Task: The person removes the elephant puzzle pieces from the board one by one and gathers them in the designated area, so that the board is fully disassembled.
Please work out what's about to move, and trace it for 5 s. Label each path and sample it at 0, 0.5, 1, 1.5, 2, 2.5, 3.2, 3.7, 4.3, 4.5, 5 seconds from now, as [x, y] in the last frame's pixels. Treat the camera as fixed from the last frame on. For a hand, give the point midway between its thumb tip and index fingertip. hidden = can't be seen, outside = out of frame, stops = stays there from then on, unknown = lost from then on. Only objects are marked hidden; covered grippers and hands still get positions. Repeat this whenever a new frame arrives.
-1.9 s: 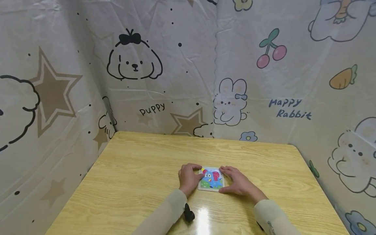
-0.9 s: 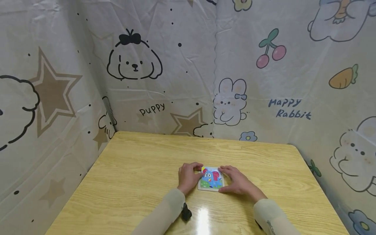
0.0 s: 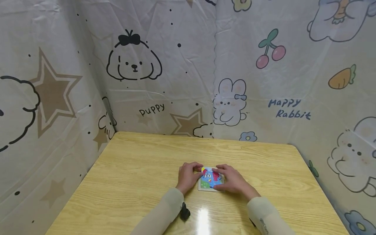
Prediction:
yellow and red corner puzzle piece: [203, 170] [203, 170] [204, 170] [202, 170] [196, 166] [188, 162] stops
left hand: [203, 168] [202, 168] [202, 168] [200, 166] [194, 163] [187, 160] [184, 160] [184, 161] [188, 163] [194, 167] [201, 174]

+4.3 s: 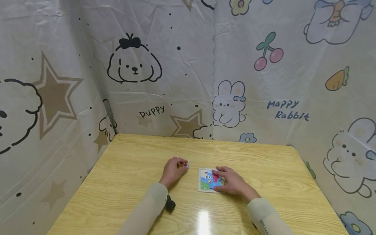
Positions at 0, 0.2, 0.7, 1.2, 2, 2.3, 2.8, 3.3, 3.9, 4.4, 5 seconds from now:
left hand: [188, 164] [194, 168] [201, 175] stops

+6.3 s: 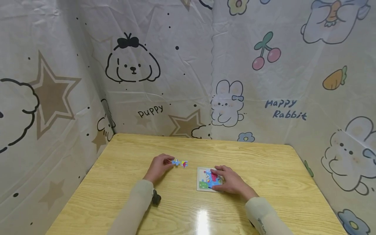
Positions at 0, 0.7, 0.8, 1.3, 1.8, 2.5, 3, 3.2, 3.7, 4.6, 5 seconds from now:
left hand: [174, 161] [173, 161] [173, 161] [173, 162] [173, 162] [176, 162] [192, 170] [199, 176] [203, 181] stops

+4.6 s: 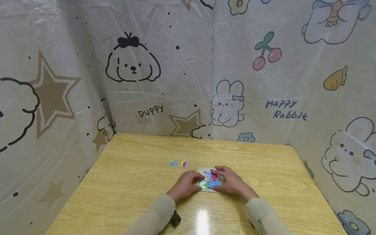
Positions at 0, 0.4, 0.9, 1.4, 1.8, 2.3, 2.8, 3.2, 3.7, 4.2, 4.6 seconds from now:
green corner puzzle piece: [203, 185] [204, 185] [204, 184] [201, 182] [192, 174] [174, 164] [163, 159] stops
left hand: [203, 181] [203, 181] [203, 180] [201, 178] [191, 170] [173, 161] [163, 156] [161, 157] stops

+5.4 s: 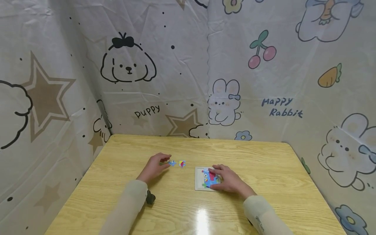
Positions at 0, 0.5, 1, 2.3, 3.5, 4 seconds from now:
left hand: [171, 159] [193, 167] [203, 170] [204, 169] stops

